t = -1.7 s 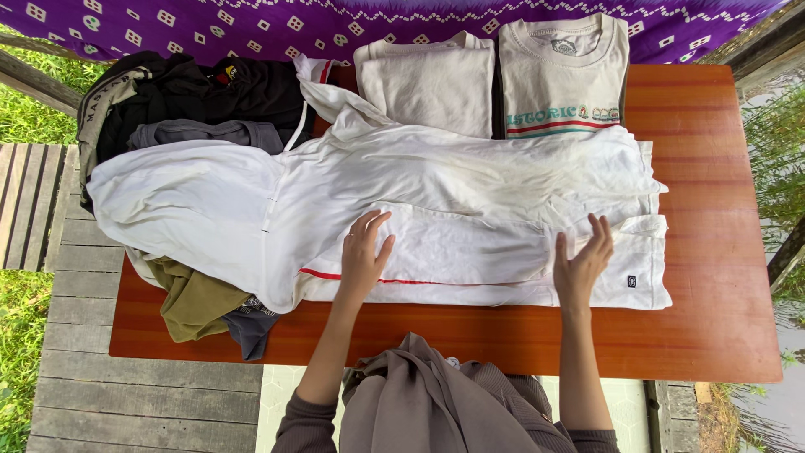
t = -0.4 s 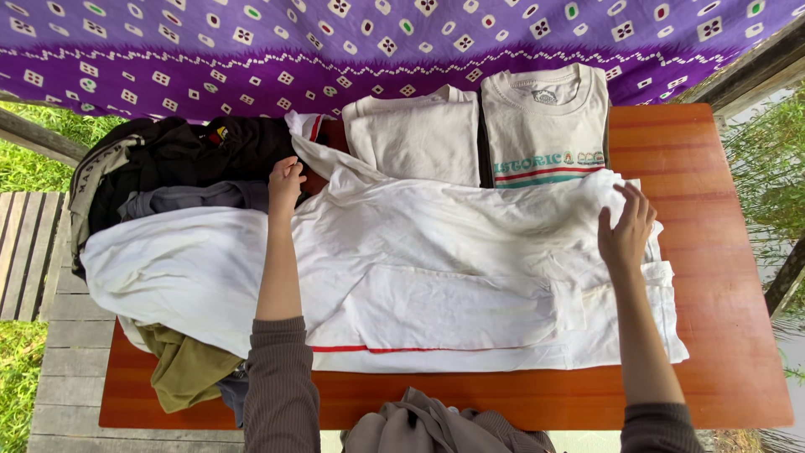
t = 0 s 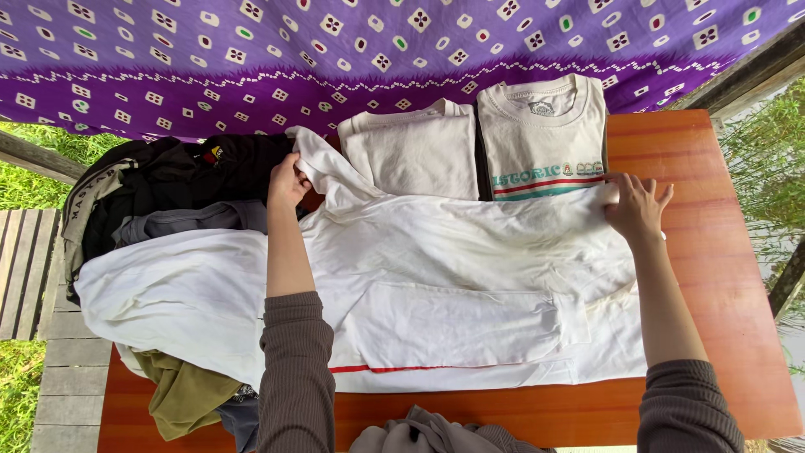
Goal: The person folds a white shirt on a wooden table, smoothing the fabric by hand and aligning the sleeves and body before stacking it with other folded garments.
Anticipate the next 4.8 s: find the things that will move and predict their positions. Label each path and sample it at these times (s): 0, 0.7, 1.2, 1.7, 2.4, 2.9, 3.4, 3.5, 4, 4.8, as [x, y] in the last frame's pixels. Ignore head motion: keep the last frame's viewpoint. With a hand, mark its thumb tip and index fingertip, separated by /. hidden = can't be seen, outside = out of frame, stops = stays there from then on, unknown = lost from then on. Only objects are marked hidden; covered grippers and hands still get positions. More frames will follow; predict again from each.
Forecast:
white hooded shirt with red stripes: [418, 287] [415, 303] [423, 311] [411, 302] [422, 303] [417, 304] [414, 313] [416, 311] [423, 300] [425, 302]
left hand: [298, 148]/[304, 154] [206, 268]/[192, 242] [264, 304]/[270, 302] [314, 250]/[305, 223] [262, 367]/[229, 367] [260, 337]/[241, 339] [315, 335]/[308, 311] [359, 341]/[364, 318] [350, 346]/[347, 328] [382, 328]/[372, 318]
right hand: [614, 207]/[609, 179] [673, 241]/[675, 234] [670, 289]/[685, 272] [665, 285]/[676, 270] [551, 288]/[567, 270] [443, 318]/[441, 303] [453, 314]/[435, 301] [491, 301]/[448, 284] [467, 308]/[461, 303] [537, 303]/[532, 298]

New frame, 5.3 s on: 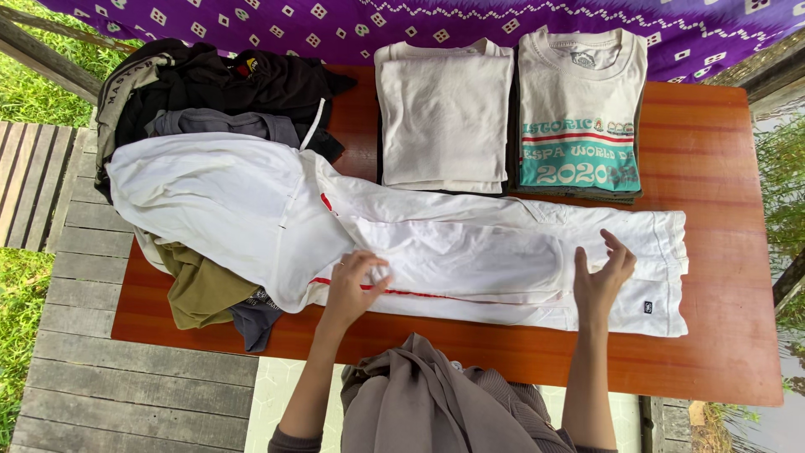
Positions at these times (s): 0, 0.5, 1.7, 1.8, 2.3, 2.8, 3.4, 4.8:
left hand: [388, 278]/[383, 267] [361, 223]/[356, 220] [322, 189]/[320, 168] [313, 189]/[307, 171] [348, 225]/[338, 225] [340, 205]/[328, 201] [343, 206]/[331, 209] [291, 200]/[289, 170]
right hand: [580, 252]/[601, 236] [400, 294]/[400, 279] [395, 297]/[390, 291] [399, 296]/[392, 292] [393, 296]/[387, 290] [390, 301]/[386, 289] [558, 253]/[573, 249] [458, 245]/[458, 242]

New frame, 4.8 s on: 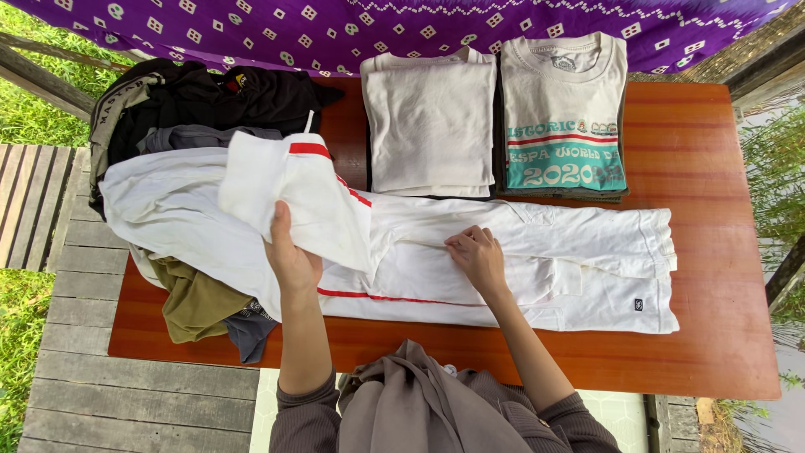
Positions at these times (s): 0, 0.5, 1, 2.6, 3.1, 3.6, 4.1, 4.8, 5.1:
left hand: [278, 210]/[277, 180] [446, 252]/[439, 248] [344, 226]/[333, 228] [337, 206]/[314, 186] [318, 202]/[296, 182] [126, 235]/[84, 229] [124, 215]/[92, 210] [61, 204]/[70, 204] [48, 203]/[49, 207]
right hand: [450, 248]/[449, 244] [510, 242]/[482, 234] [542, 268]/[546, 248] [528, 239]/[547, 216] [533, 239]/[551, 216] [628, 438]/[509, 447] outside [387, 265]/[393, 231] [396, 268]/[400, 233]

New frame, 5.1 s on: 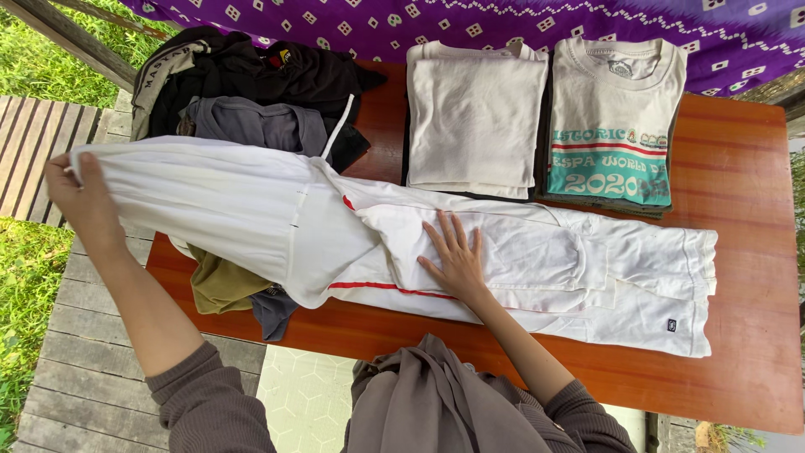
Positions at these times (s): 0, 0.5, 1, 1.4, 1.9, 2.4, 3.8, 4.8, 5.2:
white hooded shirt with red stripes: [440, 254] [443, 253] [494, 264] [495, 263] [496, 262] [493, 261] [498, 262] [503, 266] [503, 267]
left hand: [88, 158]/[89, 162] [133, 173]/[129, 164] [364, 212]/[367, 188] [438, 288]/[440, 268] [372, 241]/[367, 229] [252, 230]/[230, 213] [362, 207]/[361, 179] [373, 231]/[374, 206] [401, 228]/[399, 200]
right hand: [419, 259]/[427, 224] [421, 259]/[429, 225] [422, 264]/[445, 225] [441, 234]/[436, 223] [441, 268]/[444, 253] [440, 276]/[453, 244] [417, 286]/[421, 250] stops

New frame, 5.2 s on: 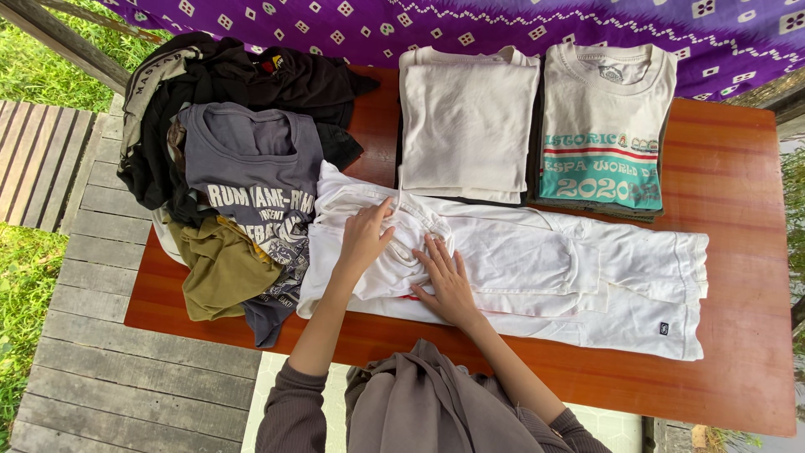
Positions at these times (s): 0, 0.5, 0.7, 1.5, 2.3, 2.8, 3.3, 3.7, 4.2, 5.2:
white hooded shirt with red stripes: [496, 268] [495, 266] [495, 266] [493, 268] [493, 264] [497, 267] [497, 267] [493, 267] [494, 266] [447, 259]
left hand: [395, 230]/[392, 202] [331, 239]/[318, 217] [320, 253]/[307, 235] [329, 266]/[314, 263] [320, 264]/[315, 253] [343, 249]/[321, 226] [420, 235]/[409, 208] [419, 234]/[408, 207] [426, 235]/[413, 211] [512, 293]/[509, 256]
right hand: [412, 287]/[416, 250] [408, 290]/[413, 252] [397, 302]/[400, 274] [389, 279]/[392, 243] [393, 283]/[398, 244] [420, 268]/[426, 234] [622, 272]/[653, 258] [673, 287]/[708, 292] [661, 279]/[656, 292] [590, 234]/[600, 218]

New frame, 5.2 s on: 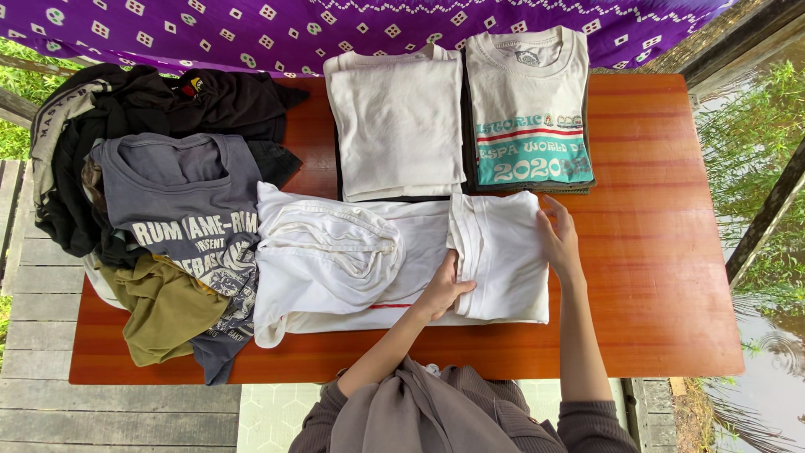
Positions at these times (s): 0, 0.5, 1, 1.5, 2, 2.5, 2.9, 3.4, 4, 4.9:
white hooded shirt with red stripes: [405, 262] [403, 260] [404, 261] [419, 263] [397, 267] [401, 264] [440, 265] [440, 265] [435, 266] [409, 265]
left hand: [475, 284]/[468, 248] [466, 283]/[448, 245] [520, 295]/[498, 248] [506, 292]/[507, 244] [409, 288]/[403, 265] [450, 282]/[442, 247] [459, 270]/[451, 234] [422, 268]/[412, 237] [410, 268]/[401, 238] [532, 328]/[539, 304]
right hand: [539, 215]/[547, 199] [522, 203]/[542, 193] [523, 248]/[536, 235] [543, 239]/[542, 221] [487, 243]/[490, 229] [512, 238]/[508, 224] [619, 245]/[617, 233] [483, 255]/[488, 219] [547, 251]/[530, 217] [552, 208]/[564, 204]

